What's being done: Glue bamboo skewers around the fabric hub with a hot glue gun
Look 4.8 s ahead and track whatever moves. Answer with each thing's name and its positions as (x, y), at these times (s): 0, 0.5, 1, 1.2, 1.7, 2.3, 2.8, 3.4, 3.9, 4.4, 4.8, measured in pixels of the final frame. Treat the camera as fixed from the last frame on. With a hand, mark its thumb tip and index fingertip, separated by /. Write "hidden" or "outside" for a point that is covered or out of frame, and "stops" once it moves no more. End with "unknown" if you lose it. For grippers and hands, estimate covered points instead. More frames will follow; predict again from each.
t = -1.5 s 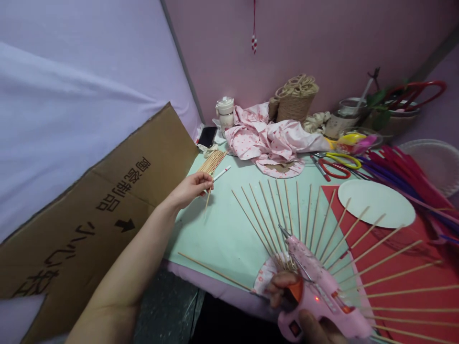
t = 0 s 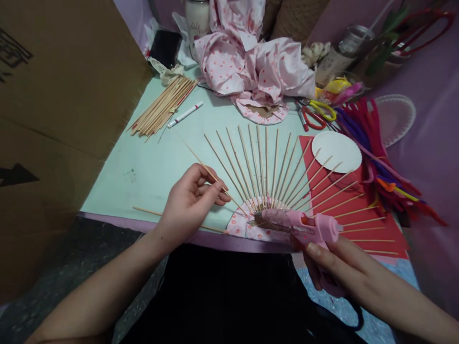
pink hot glue gun: (301, 227) (297, 233) (306, 228) (310, 223) (308, 221) (306, 219) stops
bamboo skewer: (212, 176) (222, 183) (235, 175) (254, 184) (252, 191) (257, 185) (256, 186) (255, 183) (254, 210) (265, 217) (256, 213)
left hand: (226, 184)/(215, 184) (230, 182)/(219, 183) (237, 206)/(237, 203) (250, 217)/(252, 214) (243, 222)/(252, 215) (245, 215)/(248, 208) (247, 217)/(249, 211) (244, 214)/(249, 212) (249, 239)/(252, 204) (243, 233)/(246, 201) (244, 232)/(252, 210)
right hand: (303, 243)/(318, 283) (302, 246)/(290, 256) (306, 236)/(283, 247) (312, 232)/(286, 239) (310, 232)/(285, 239) (307, 230)/(284, 233) (307, 230)/(282, 234) (307, 229)/(283, 235) (303, 227)/(280, 233) stops

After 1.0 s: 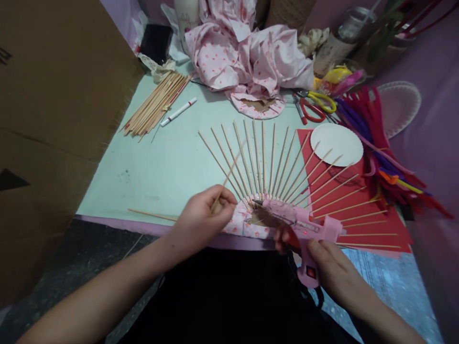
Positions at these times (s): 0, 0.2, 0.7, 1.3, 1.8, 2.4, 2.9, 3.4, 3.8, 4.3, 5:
pink hot glue gun: (303, 226) (307, 220) (305, 218) (303, 216) stops
bamboo skewer: (229, 173) (250, 182) (248, 189) (253, 182) (252, 184) (251, 180) (251, 208) (262, 215) (253, 210) (256, 209) (252, 210)
left hand: (232, 204)/(232, 202) (246, 215)/(247, 212) (239, 220)/(248, 214) (242, 213)/(244, 206) (244, 215)/(246, 209) (241, 212)/(245, 210) (246, 237)/(249, 202) (240, 231)/(243, 199) (241, 230)/(248, 208) (241, 229)/(247, 201) (242, 228)/(245, 201)
right hand: (303, 233)/(280, 244) (309, 230)/(283, 236) (307, 230)/(282, 237) (303, 227)/(281, 231) (304, 227)/(279, 232) (304, 226)/(280, 233) (300, 225)/(277, 231) stops

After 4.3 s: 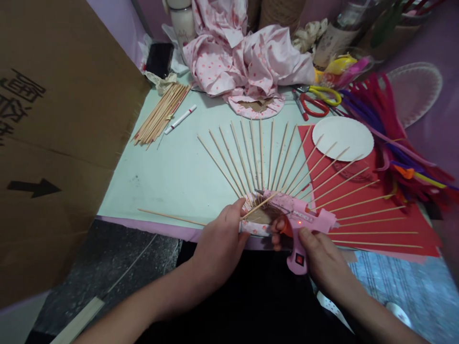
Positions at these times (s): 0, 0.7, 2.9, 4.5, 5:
pink hot glue gun: (297, 212) (298, 212) (272, 208) hidden (257, 201)
bamboo skewer: (255, 208) (251, 209) (192, 172) stops
left hand: (241, 228)/(246, 201) (242, 227)/(244, 201) (202, 172)/(193, 173) stops
right hand: (294, 224)/(274, 228) (296, 222)/(276, 230) (264, 217)/(301, 247) unknown

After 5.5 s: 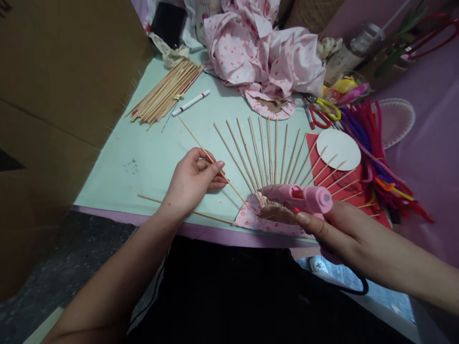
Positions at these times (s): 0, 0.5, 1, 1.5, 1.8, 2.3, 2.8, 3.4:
pink hot glue gun: (299, 199) (324, 225) (332, 226) (333, 223) (329, 224) (325, 222) (330, 224) (323, 221)
bamboo skewer: (213, 162) (230, 175) (233, 177) (237, 177) (235, 174) (235, 173) (235, 177) (232, 173)
left hand: (225, 163)/(215, 163) (234, 163)/(225, 164) (238, 164)/(229, 165) (239, 170)/(228, 175) (243, 181)/(244, 180) (244, 182)/(242, 184) (243, 182)/(240, 185) (240, 180)/(239, 186)
right hand: (292, 214)/(278, 221) (328, 244)/(298, 237) (335, 243)/(297, 221) (335, 240)/(295, 207) (327, 237)/(290, 218) (326, 237)/(304, 247) (330, 236)/(308, 250) (324, 235)/(291, 230)

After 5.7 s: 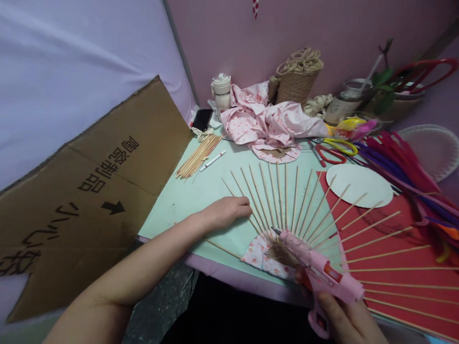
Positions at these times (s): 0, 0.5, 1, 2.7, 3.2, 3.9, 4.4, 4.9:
bamboo skewer: (242, 207) (241, 207) (247, 194) hidden hidden hidden hidden hidden
bamboo skewer: hidden hidden hidden hidden hidden (232, 197) (235, 211) (238, 210)
left hand: (244, 214)/(249, 216) (249, 208)/(246, 214) (238, 190)/(243, 195) (192, 160)/(190, 159) (195, 159)/(191, 156) (211, 181)/(215, 188) (217, 194)/(227, 200) (227, 192)/(228, 199)

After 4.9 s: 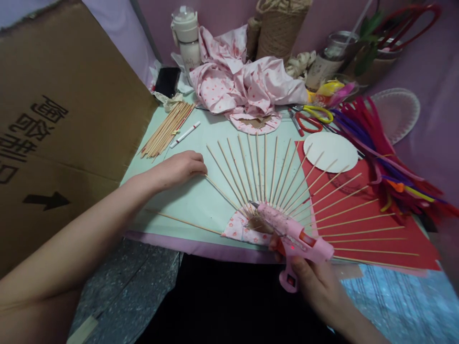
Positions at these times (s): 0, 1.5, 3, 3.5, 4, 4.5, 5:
bamboo skewer: (217, 188) (215, 185) (221, 180) stops
left hand: (203, 170)/(205, 177) (230, 193)/(229, 197) (231, 193)/(231, 198) (237, 200)/(236, 200) (245, 208)/(243, 210) (248, 209)/(246, 213) (242, 198)/(244, 199)
right hand: (290, 248)/(270, 250) (288, 247)/(262, 230) stops

